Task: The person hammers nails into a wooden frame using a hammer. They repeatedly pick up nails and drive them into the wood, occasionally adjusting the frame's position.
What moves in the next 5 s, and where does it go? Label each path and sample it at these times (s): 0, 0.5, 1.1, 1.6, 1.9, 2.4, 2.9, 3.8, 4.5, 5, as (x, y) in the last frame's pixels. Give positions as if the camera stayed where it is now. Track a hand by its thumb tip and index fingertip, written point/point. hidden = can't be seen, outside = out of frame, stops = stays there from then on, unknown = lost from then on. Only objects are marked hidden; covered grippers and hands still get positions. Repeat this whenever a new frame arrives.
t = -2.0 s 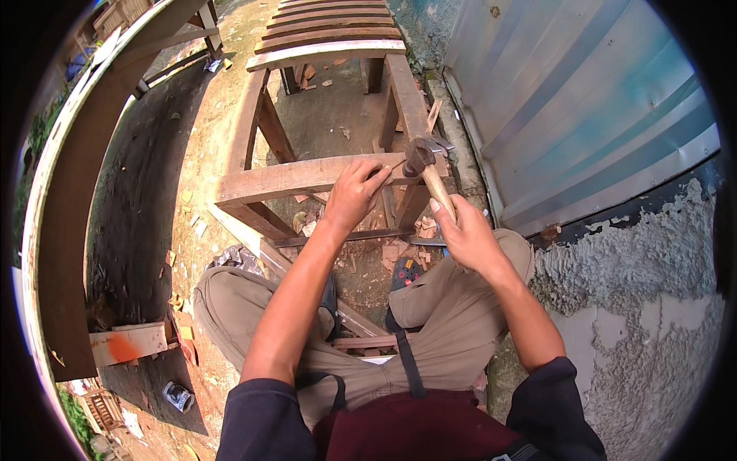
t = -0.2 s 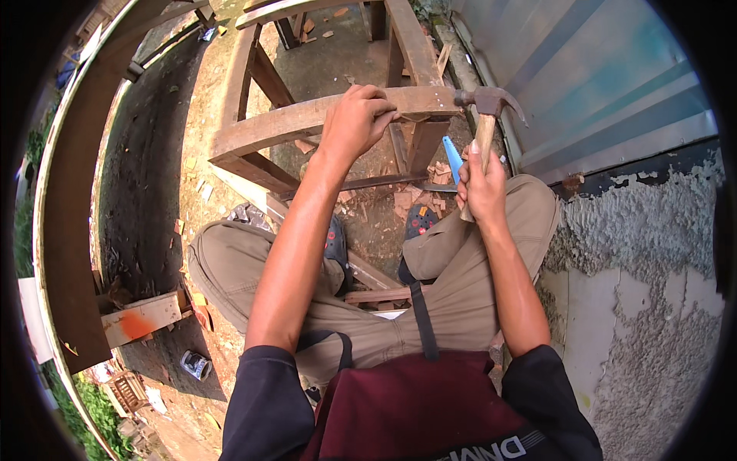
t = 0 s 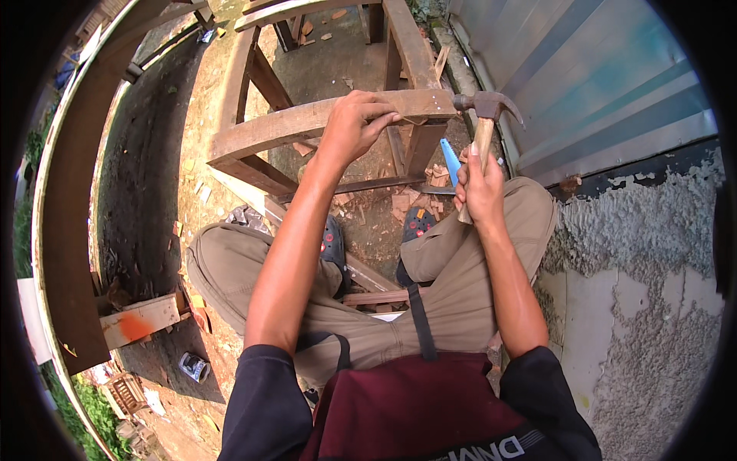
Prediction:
claw hammer with wooden handle: (483, 137) (474, 146) (472, 149) (473, 150) (472, 149) (473, 150) (473, 150) (448, 101) (443, 99) (475, 125)
long bent rusty nail: (409, 120) (409, 103) (412, 110) (406, 109) (409, 118) (406, 108) (410, 107) (409, 105) (407, 103) (410, 108)
left hand: (395, 117)/(392, 109) (390, 102)/(384, 99) (395, 114)/(387, 105) (391, 111)/(385, 104) (397, 121)/(389, 112) (392, 109)/(389, 103) (394, 108)/(389, 105) (396, 108)/(392, 102) (394, 108)/(391, 101) (393, 123)/(395, 107)
right hand: (474, 145)/(463, 157) (469, 152)/(457, 163) (471, 152)/(456, 165) (475, 150)/(456, 165) (475, 149)/(457, 165) (475, 148)/(457, 165) (471, 148)/(457, 165) (444, 129)/(452, 139) (443, 123)/(456, 142) (466, 142)/(458, 148)

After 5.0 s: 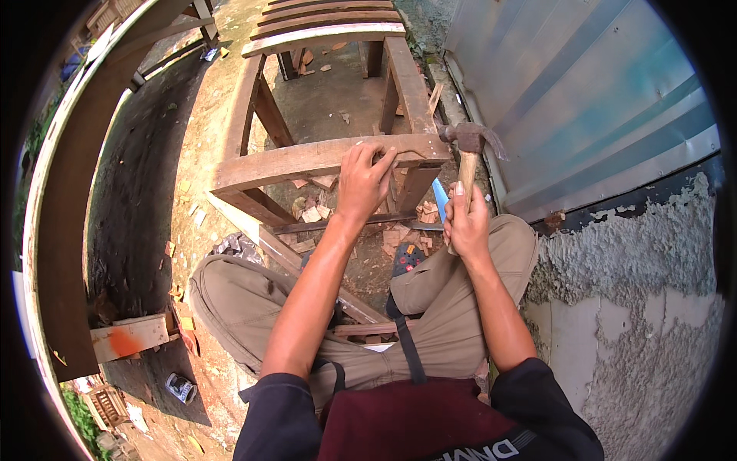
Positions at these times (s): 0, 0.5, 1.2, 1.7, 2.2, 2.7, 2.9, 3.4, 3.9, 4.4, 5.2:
claw hammer with wooden handle: (468, 168) (475, 172) (473, 176) (472, 176) (472, 176) (473, 177) (470, 176) (447, 161) (439, 161) (461, 137) (442, 165)
left hand: (390, 165)/(393, 150) (392, 151)/(392, 141) (390, 152)/(390, 143) (389, 153)/(390, 147) (387, 155)/(390, 148) (389, 147)/(386, 142) stops
right hand: (459, 185)/(450, 190) (467, 186)/(455, 191) (465, 189)/(454, 195) (464, 189)/(452, 195) (465, 188)/(454, 194) (464, 189)/(453, 195) (460, 190)/(452, 196) (441, 185)/(439, 194) (433, 182)/(443, 190) (448, 166)/(451, 178) (436, 185)/(447, 194)

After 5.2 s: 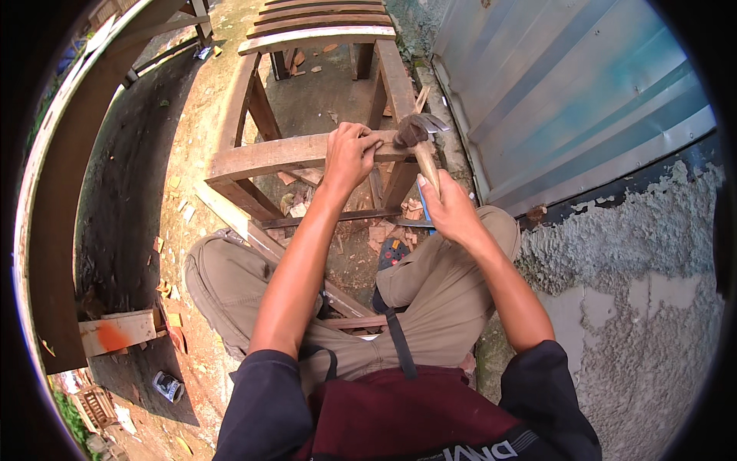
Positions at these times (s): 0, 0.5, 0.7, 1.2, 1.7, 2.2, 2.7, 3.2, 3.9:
claw hammer with wooden handle: (424, 157) (449, 122) (429, 146) (454, 135) (421, 159) (421, 153) (431, 127) (420, 160) (423, 145)
left hand: (379, 142)/(379, 135) (372, 142)/(375, 135) (376, 148)/(377, 142) (374, 143)/(374, 138) (366, 161)/(371, 138) (368, 160)/(373, 139) (365, 160)/(371, 138) (369, 161)/(375, 141) (375, 159)/(375, 135)
right hand: (418, 175)/(429, 184) (435, 149)/(439, 159) (428, 169)/(438, 179) (443, 158)/(445, 164) (415, 180)/(420, 186) (418, 172)/(426, 183) (425, 154)/(435, 167) (422, 171)/(434, 181) (420, 170)/(432, 180)

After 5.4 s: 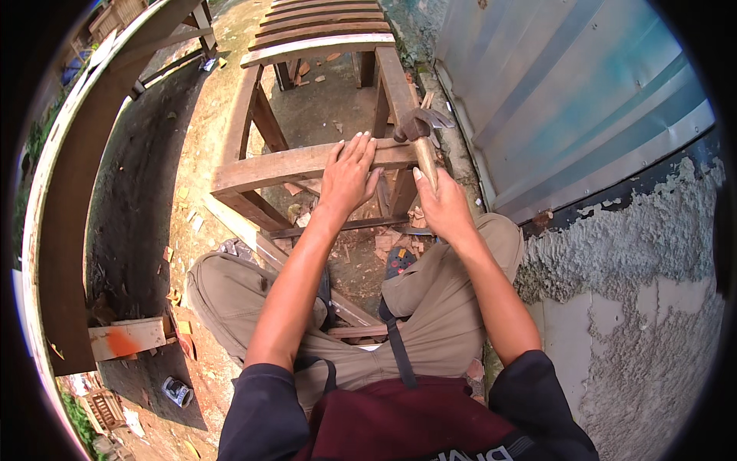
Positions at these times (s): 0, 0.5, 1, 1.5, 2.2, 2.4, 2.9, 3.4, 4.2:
claw hammer with wooden handle: (424, 151) (420, 151) (418, 154) (396, 157) (468, 151) (447, 157) (416, 149) (451, 124) (406, 148)
right hand: (419, 173)/(427, 183) (416, 172)/(425, 181) (415, 175)/(430, 186) (398, 174)/(411, 180) (459, 170)/(461, 186) (442, 177)/(446, 191) (415, 164)/(431, 178) (444, 143)/(450, 160) (407, 171)/(421, 179)

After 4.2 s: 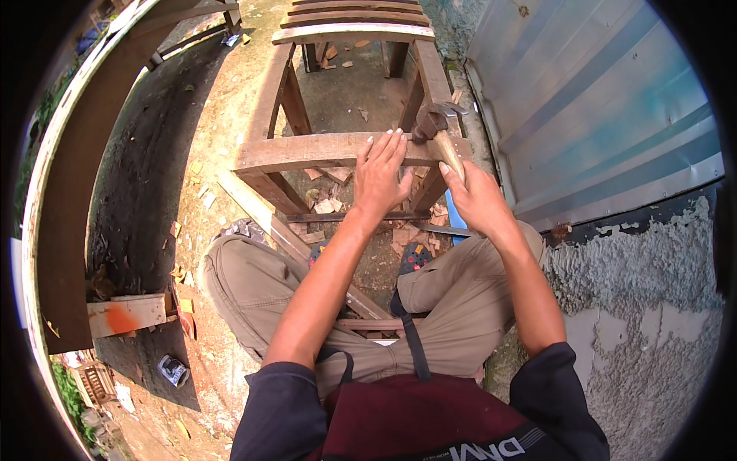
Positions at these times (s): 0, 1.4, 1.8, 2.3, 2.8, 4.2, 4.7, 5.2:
claw hammer with wooden handle: (446, 145) (480, 168) (450, 152) (398, 140) (435, 155) (467, 165) (468, 161) (448, 161)
long bent rusty nail: (412, 139) (431, 137) (363, 134) hidden hidden hidden hidden hidden
left hand: (407, 170)/(403, 136) (415, 143)/(409, 132) (341, 122)/(336, 121) (268, 116)/(262, 115) (316, 128)/(310, 137) (311, 131)/(303, 135) (236, 99)/(241, 86) (221, 113)/(223, 103)
right hand: (445, 169)/(456, 178) (470, 175)/(466, 194) (445, 161)/(439, 183) (384, 158)/(393, 172) (417, 170)/(421, 180) (444, 178)/(448, 189) (448, 169)/(448, 179) (432, 167)/(434, 181)

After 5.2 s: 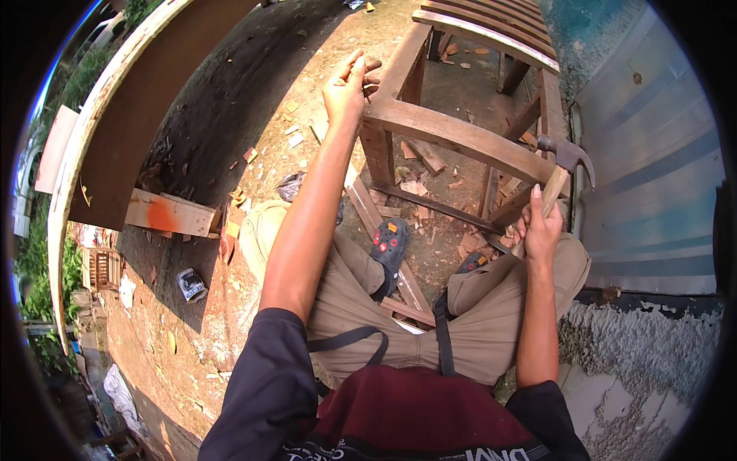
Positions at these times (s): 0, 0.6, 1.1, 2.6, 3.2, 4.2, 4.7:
claw hammer with wooden handle: (552, 188) (532, 182) (526, 183) (410, 69) (412, 54) (408, 77) (412, 77)
left hand: (362, 59)/(363, 52) (362, 65)/(375, 66) (361, 69)/(376, 73) (387, 90)/(392, 90) stops
right hand: (538, 187)/(533, 201) (515, 189)/(516, 205) (509, 191)/(508, 203) (403, 89)/(430, 106) (403, 70)/(430, 89) (407, 87)/(434, 103) (410, 95)/(439, 110)

